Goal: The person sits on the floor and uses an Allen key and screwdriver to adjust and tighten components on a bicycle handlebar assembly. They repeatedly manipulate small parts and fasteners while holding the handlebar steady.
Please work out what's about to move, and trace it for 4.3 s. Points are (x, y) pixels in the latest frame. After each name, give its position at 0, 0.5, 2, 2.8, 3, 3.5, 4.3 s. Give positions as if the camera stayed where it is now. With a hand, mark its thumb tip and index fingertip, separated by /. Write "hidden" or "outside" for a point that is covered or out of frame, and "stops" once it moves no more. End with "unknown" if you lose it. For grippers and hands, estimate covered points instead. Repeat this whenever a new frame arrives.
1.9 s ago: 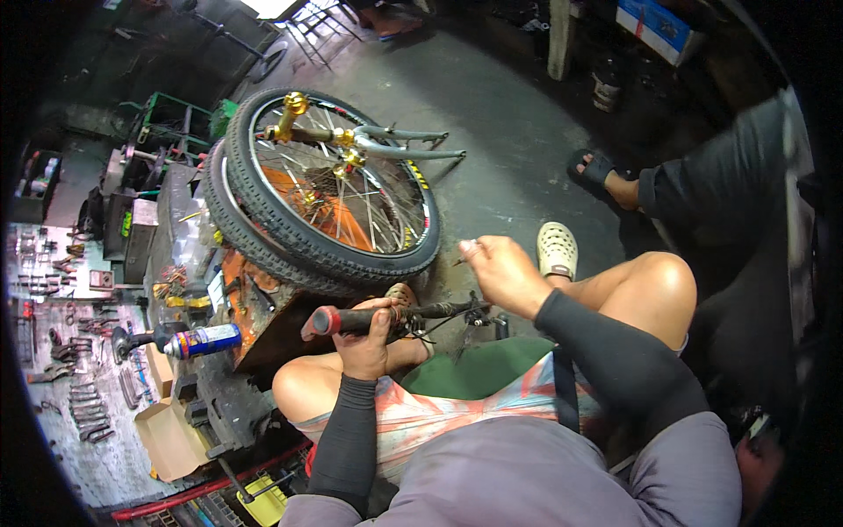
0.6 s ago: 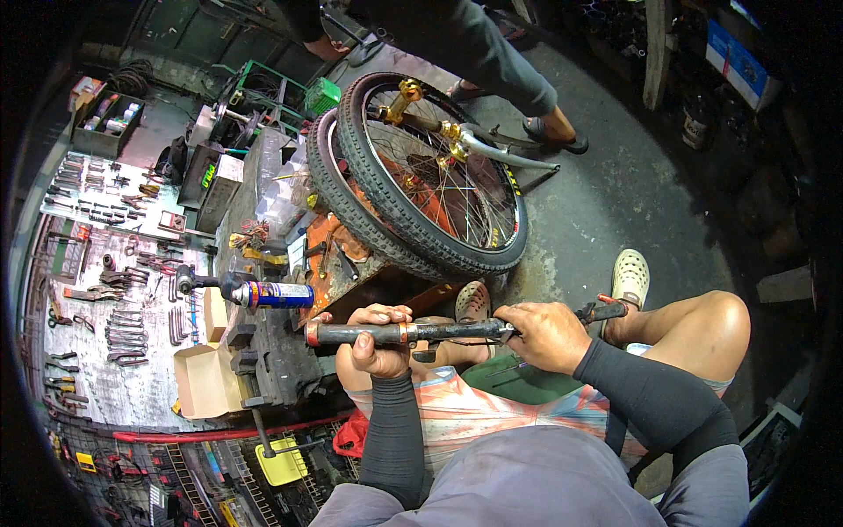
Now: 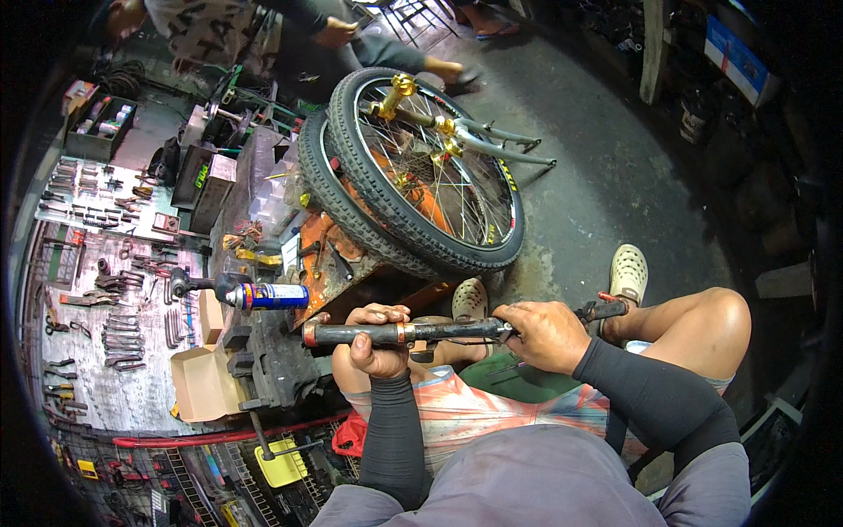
black bicycle handlebar with red-trimmed grips: (474, 329) (476, 328) (486, 311) (484, 313) (479, 324) (481, 334) (478, 319)
small metal hand tool: (506, 331) (505, 330) (510, 313) (509, 316) (504, 318) (500, 325) (509, 303)
left hand: (360, 337)/(379, 318) (359, 336)/(378, 316) (425, 302)/(432, 303) (433, 314)/(433, 305) (443, 320)/(446, 315) (447, 329)/(451, 322) (431, 310)/(434, 310)
right hand: (511, 339)/(500, 314) (511, 339)/(499, 313) (523, 318)/(517, 305) (524, 321)/(518, 309) (514, 329)/(506, 313) (504, 341)/(503, 330) (499, 316)/(499, 311)

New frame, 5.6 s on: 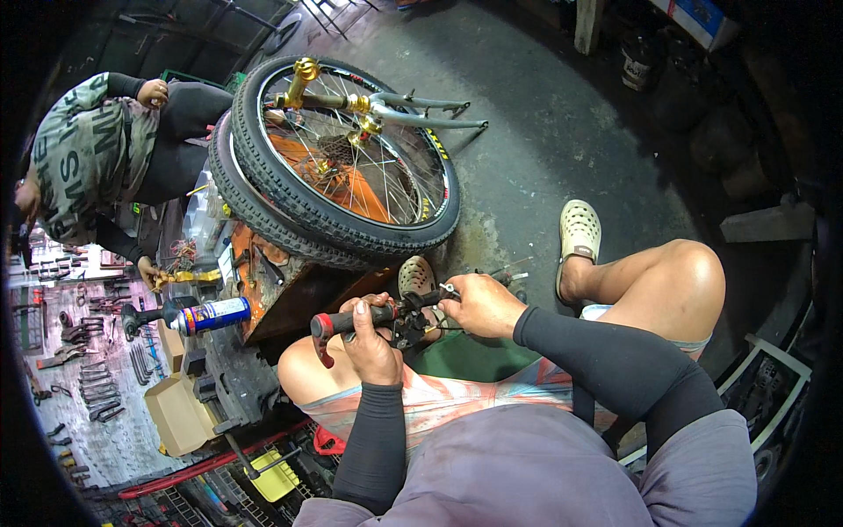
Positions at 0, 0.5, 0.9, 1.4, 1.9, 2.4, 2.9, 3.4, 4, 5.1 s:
black bicycle handlebar with red-trimmed grips: (424, 300) (423, 295) (421, 294) (418, 297) (417, 297) (417, 296) (423, 299) (426, 292) (395, 316) (418, 309)
small metal hand tool: (450, 291) (449, 288) (447, 290) (447, 291) (446, 292) (446, 291) (459, 240) (480, 207) (444, 280) (450, 296)
left hand: (358, 304)/(364, 300) (350, 298)/(359, 296) (348, 298)/(356, 295) (345, 297)/(357, 296) (341, 297)/(353, 296) (344, 296)/(355, 294) (375, 319)/(359, 300) (354, 295)/(362, 293) (275, 383)/(281, 341) (317, 361)/(299, 331)
right hand: (442, 305)/(455, 297) (442, 303)/(453, 296) (442, 304)/(454, 297) (442, 305)/(453, 297) (441, 305)/(452, 298) (442, 305)/(451, 295) (452, 254)/(455, 244) (473, 221)/(473, 210) (448, 304)/(430, 264) (460, 309)/(442, 287)

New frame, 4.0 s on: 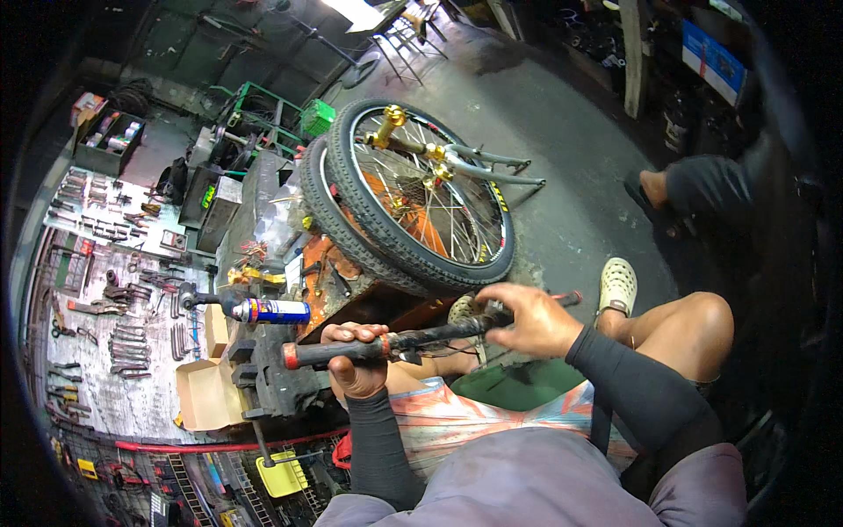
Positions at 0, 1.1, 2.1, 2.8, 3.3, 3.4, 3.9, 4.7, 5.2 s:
black bicycle handlebar with red-trimmed grips: (450, 332) (468, 334) (468, 333) (469, 333) (469, 334) (469, 334) (476, 339) (483, 325) (481, 323)
small metal hand tool: (494, 311) (496, 326) (499, 326) (500, 328) (500, 328) (500, 329) (502, 330) (512, 314) (517, 315)
left hand: (337, 368)/(348, 337) (371, 365)/(361, 337) (375, 354)/(368, 335) (377, 353)/(370, 334) (380, 354)/(372, 334) (381, 354)/(373, 334) (416, 371)/(406, 338) (481, 330)/(473, 315) (475, 325)/(468, 312)
right hand: (494, 331)/(484, 296) (503, 338)/(490, 318) (507, 337)/(498, 322) (506, 341)/(497, 323) (507, 340)/(497, 323) (507, 341)/(498, 324) (510, 340)/(500, 327) (513, 318)/(509, 305) (514, 319)/(511, 307)

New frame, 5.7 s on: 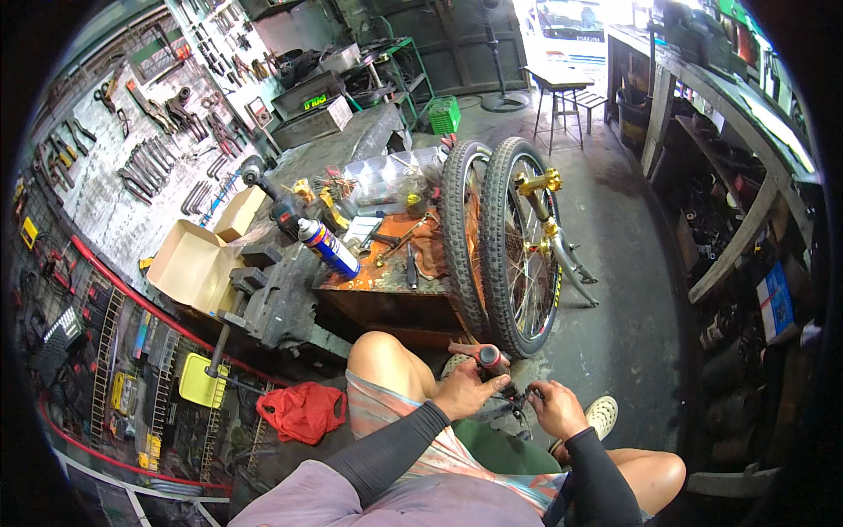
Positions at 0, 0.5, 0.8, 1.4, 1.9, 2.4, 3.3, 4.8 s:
small metal hand tool: (535, 393) (536, 393) (532, 394) hidden hidden hidden hidden (568, 375)
left hand: (506, 380)/(503, 365) (509, 380)/(504, 365) (506, 379)/(502, 366) (489, 374)/(488, 358) (489, 371)/(484, 353) (488, 372)/(484, 354) (468, 350)/(467, 335) (460, 398)/(464, 378)
right hand: (532, 398)/(533, 388) (533, 399)/(533, 389) (530, 400)/(530, 390) (520, 393)/(521, 384) (518, 392)/(520, 388) (519, 395)/(520, 387) (708, 383)/(703, 396) (581, 378)/(580, 378)

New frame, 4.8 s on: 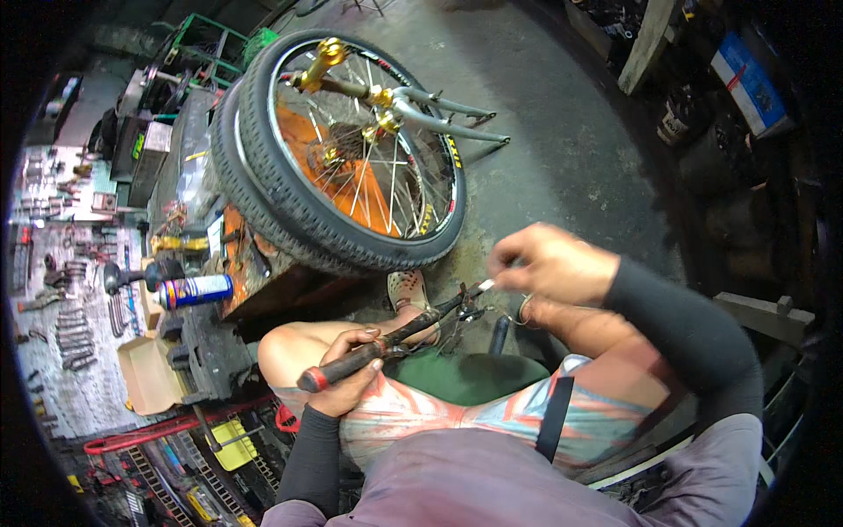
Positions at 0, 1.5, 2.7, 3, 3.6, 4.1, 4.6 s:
black bicycle handlebar with red-trimmed grips: (411, 328) (378, 353) (381, 344) (380, 344) (380, 341) (380, 345) (383, 351)
small metal hand tool: (487, 283) (403, 337) (396, 325) (394, 325) (393, 329) (392, 330) (399, 334)
left hand: (381, 360)/(372, 337) (381, 365)/(375, 354) (376, 354)/(365, 339) (376, 354)/(368, 339) (377, 353)/(369, 337) (378, 358)/(371, 338) (386, 363)/(379, 347)
right hand: (507, 281)/(508, 276) (396, 342)/(395, 344) (397, 329)/(395, 318) (397, 327)/(395, 317) (394, 333)/(390, 322) (394, 333)/(389, 320) (402, 341)/(415, 342)

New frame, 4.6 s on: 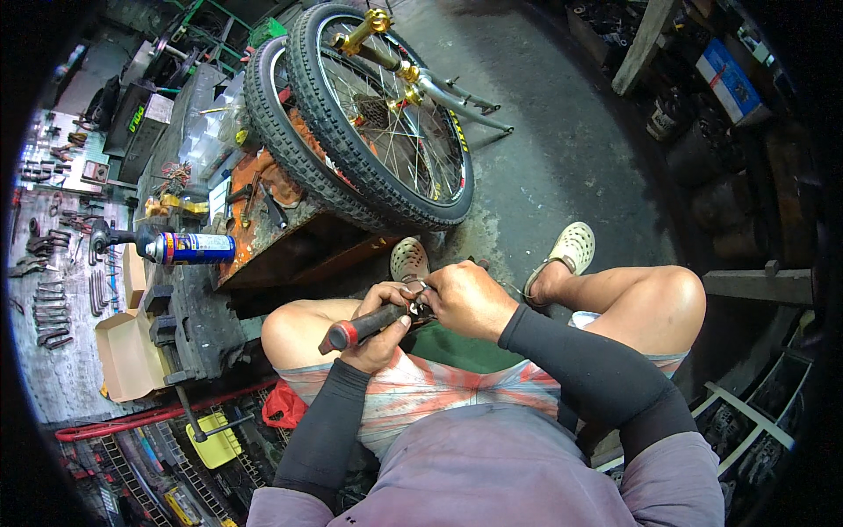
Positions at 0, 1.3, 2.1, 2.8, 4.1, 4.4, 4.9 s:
black bicycle handlebar with red-trimmed grips: (406, 307) (462, 342) (467, 345) (468, 351) (463, 342) (476, 326) (476, 321)
small metal hand tool: (423, 289) (476, 326) (488, 349) (473, 331) (469, 334) (477, 306) (478, 313)
left hand: (409, 321)/(402, 303) (460, 390)/(462, 329) (473, 360)/(472, 360) (467, 351)/(483, 336) (463, 362)/(471, 348) (482, 335)/(489, 317) (478, 330)/(488, 318)
right hand: (427, 295)/(438, 297) (474, 332)/(473, 324) (491, 350)/(487, 345) (474, 335)/(472, 330) (472, 337)/(464, 330) (480, 312)/(477, 305) (484, 319)/(481, 315)

